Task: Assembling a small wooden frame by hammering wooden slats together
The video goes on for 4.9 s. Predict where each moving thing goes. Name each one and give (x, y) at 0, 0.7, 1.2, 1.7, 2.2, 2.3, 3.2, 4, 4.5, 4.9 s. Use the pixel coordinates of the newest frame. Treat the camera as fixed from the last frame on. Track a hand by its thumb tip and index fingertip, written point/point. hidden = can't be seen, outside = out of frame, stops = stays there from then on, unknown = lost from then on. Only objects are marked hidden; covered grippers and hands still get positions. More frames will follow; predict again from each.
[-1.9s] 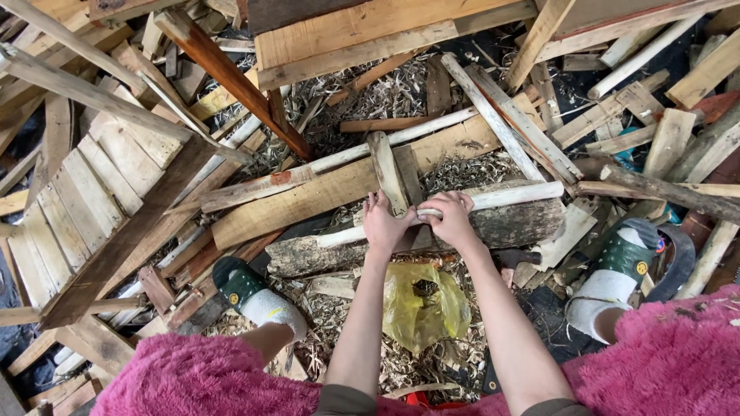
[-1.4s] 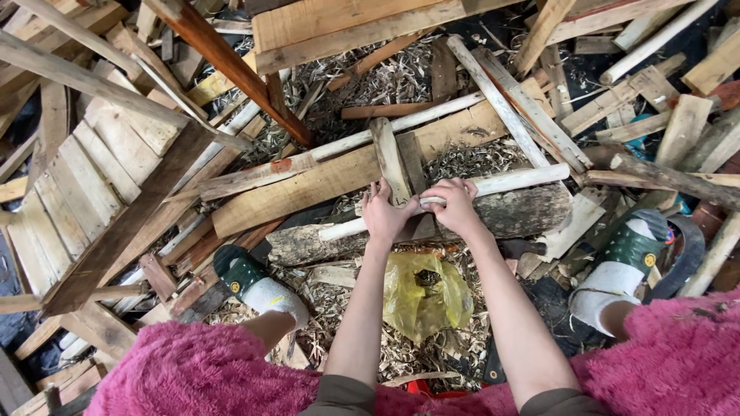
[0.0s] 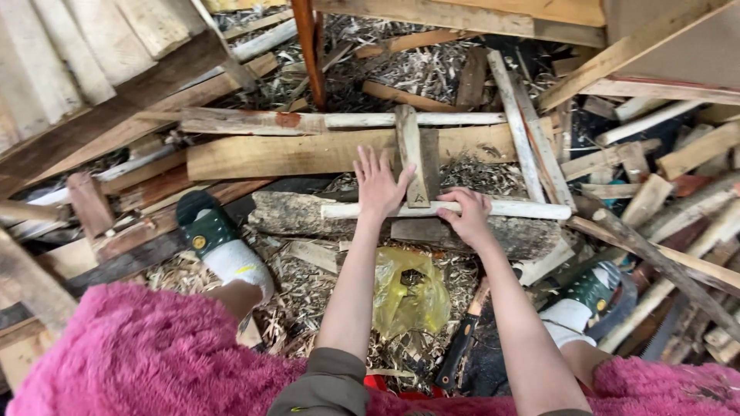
claw hammer with black grip: (469, 321) (479, 312) (504, 318) (531, 330) (435, 263) (430, 257) (428, 241) (418, 238) (422, 242) (430, 243)
left hand: (418, 166)/(385, 152) (425, 182)/(384, 170) (416, 180)/(388, 173) (416, 177)/(390, 187) (423, 185)/(391, 185) (424, 182)/(389, 186) (421, 174)/(396, 177) stops
right hand: (433, 212)/(439, 198) (480, 292)/(485, 302) (492, 292)/(498, 297) (545, 287)/(537, 297) (453, 234)/(452, 190) (446, 231)/(446, 188) (440, 210)/(440, 183) (448, 211)/(447, 170) (443, 212)/(439, 178) (449, 215)/(448, 180)

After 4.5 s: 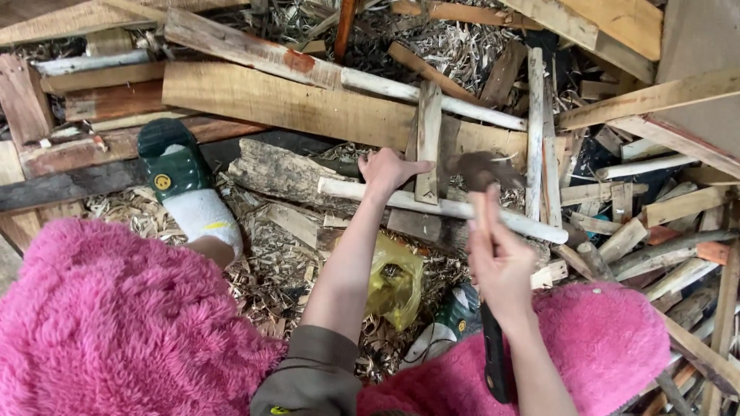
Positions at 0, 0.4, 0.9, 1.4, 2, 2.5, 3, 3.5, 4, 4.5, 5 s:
claw hammer with black grip: (486, 266) (488, 267) (472, 273) (491, 264) (460, 277) (452, 282) (474, 281) (466, 281) (468, 295) (494, 294) (482, 294)
left hand: (434, 169)/(405, 164) (434, 167)/(406, 163) (435, 164)/(403, 160) (434, 167)/(398, 158) (435, 166)/(405, 161) (435, 166)/(404, 162) (437, 163)/(401, 155) (418, 146)/(404, 132) (431, 195)/(424, 183) (420, 194)/(414, 190) (419, 197)/(414, 192)
right hand: (472, 222)/(480, 186) (475, 226)/(487, 190) (456, 227)/(461, 201) (481, 223)/(485, 207) (460, 238)/(473, 215) (448, 244)/(456, 223) (472, 232)/(482, 216) (459, 229)/(470, 202) (467, 236)/(476, 209) (475, 227)/(479, 193) (458, 235)/(463, 202)

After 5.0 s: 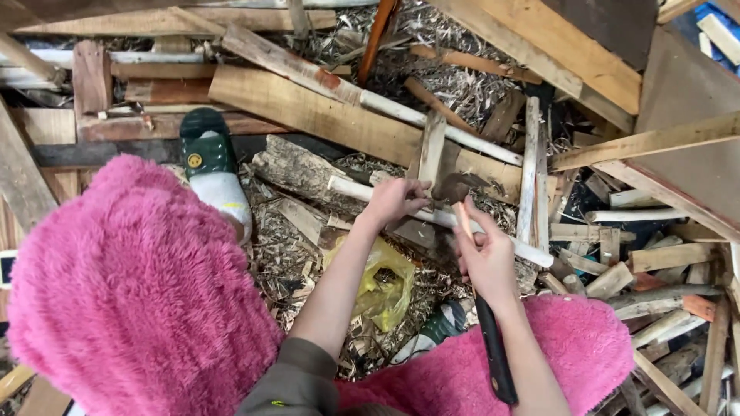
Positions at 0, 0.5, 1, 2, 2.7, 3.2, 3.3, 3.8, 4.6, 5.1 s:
claw hammer with black grip: (478, 283) (473, 271) (470, 276) (463, 285) (467, 278) (458, 279) (459, 278) (470, 273) (457, 282) (469, 284)
right hand: (459, 229)/(465, 202) (459, 222)/(465, 197) (451, 224)/(455, 200) (448, 232)/(456, 202) (455, 230)/(461, 203) (448, 228)/(454, 200) (444, 230)/(447, 202) (458, 220)/(465, 191) (441, 226)/(446, 204) (458, 230)/(467, 201)

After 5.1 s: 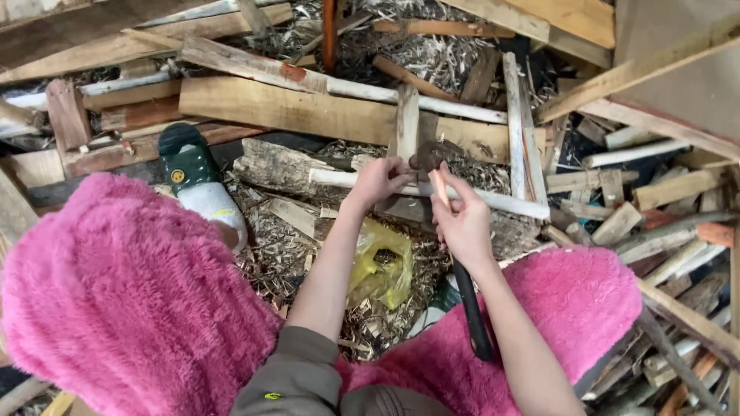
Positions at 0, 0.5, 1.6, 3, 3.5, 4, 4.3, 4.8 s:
H-shaped frame of white sticks and a cross slat: (407, 129) (432, 146) (459, 143) (466, 165) (460, 168) (414, 169) (408, 164) (407, 163)
claw hammer with black grip: (456, 248) (526, 292) hidden hidden hidden hidden hidden hidden
short flat grey-brown board: (427, 136) (427, 136) (452, 178) (417, 155) stops
left hand: (408, 181)/(403, 179) (426, 194)/(427, 162) (422, 186)/(420, 168) (445, 216)/(449, 213) (391, 168)/(383, 155) (351, 168)/(330, 183) (348, 165)/(342, 185) (357, 182)/(343, 186)
right hand: (437, 197)/(441, 168) (542, 260)/(570, 241) (434, 207)/(425, 219) (469, 199)/(474, 212) (463, 216)/(470, 214) (456, 212)/(466, 200) (450, 222)/(468, 203) (446, 221)/(471, 199)

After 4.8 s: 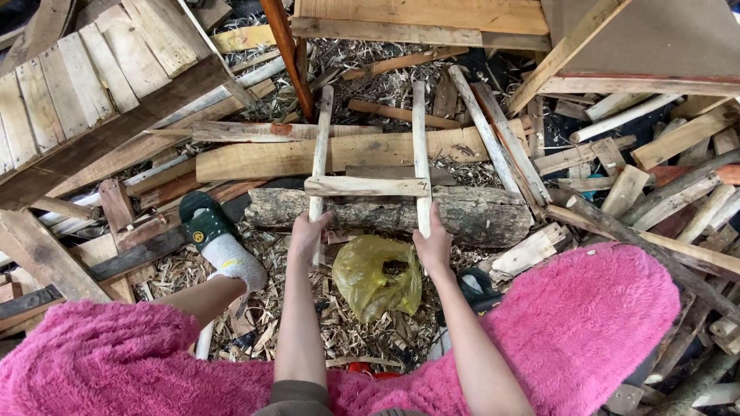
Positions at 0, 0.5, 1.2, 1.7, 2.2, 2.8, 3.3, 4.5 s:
H-shaped frame of white sticks and a cross slat: (368, 186) (355, 185) (348, 193) (352, 188) (341, 184) (336, 176) (344, 173) (343, 167)
claw hammer with black grip: hidden hidden hidden (537, 296) (514, 303) (509, 230) (456, 229) (444, 223)
left hand: (333, 215)/(324, 222) (314, 215)/(297, 221) (391, 210)/(391, 240) (420, 218)/(425, 238) (401, 209)/(411, 233) (392, 206)/(403, 233) (399, 207)/(409, 233) (400, 198)/(411, 223)
right hand: (416, 229)/(435, 202) (404, 233)/(423, 203) (455, 234)/(457, 225) (495, 276)/(532, 290) (523, 287)/(537, 298) (478, 215)/(484, 196) (433, 207)/(429, 179) (425, 203)/(422, 179)

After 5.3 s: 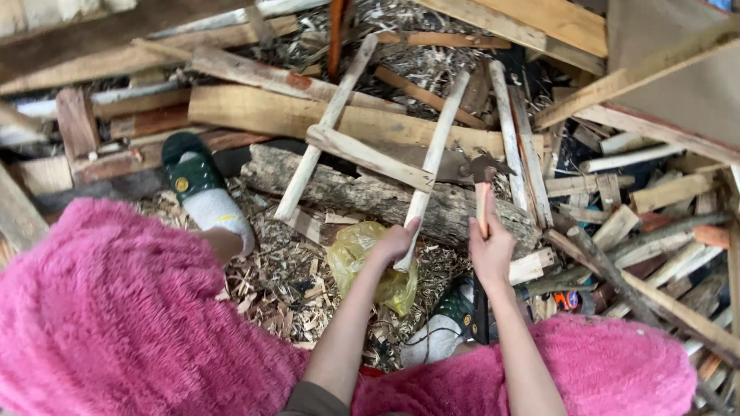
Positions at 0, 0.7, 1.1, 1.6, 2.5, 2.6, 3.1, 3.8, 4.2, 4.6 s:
H-shaped frame of white sticks and a cross slat: (371, 158) (381, 159) (379, 168) stops
claw hammer with black grip: (481, 248) (455, 266) (463, 264) (450, 266) (463, 267) (459, 270) (458, 266) (459, 269) (458, 264) (460, 263)
left hand: (424, 219)/(410, 245) (441, 195)/(433, 188) (439, 197)/(433, 194) stops
right hand: (475, 218)/(488, 192) (459, 240)/(471, 238) (465, 240)/(481, 232) (457, 247)/(457, 247) (457, 249)/(468, 212) (455, 246)/(469, 208) (449, 240)/(468, 205) (452, 244)/(462, 219) (455, 237)/(472, 207) (453, 238)/(470, 202)

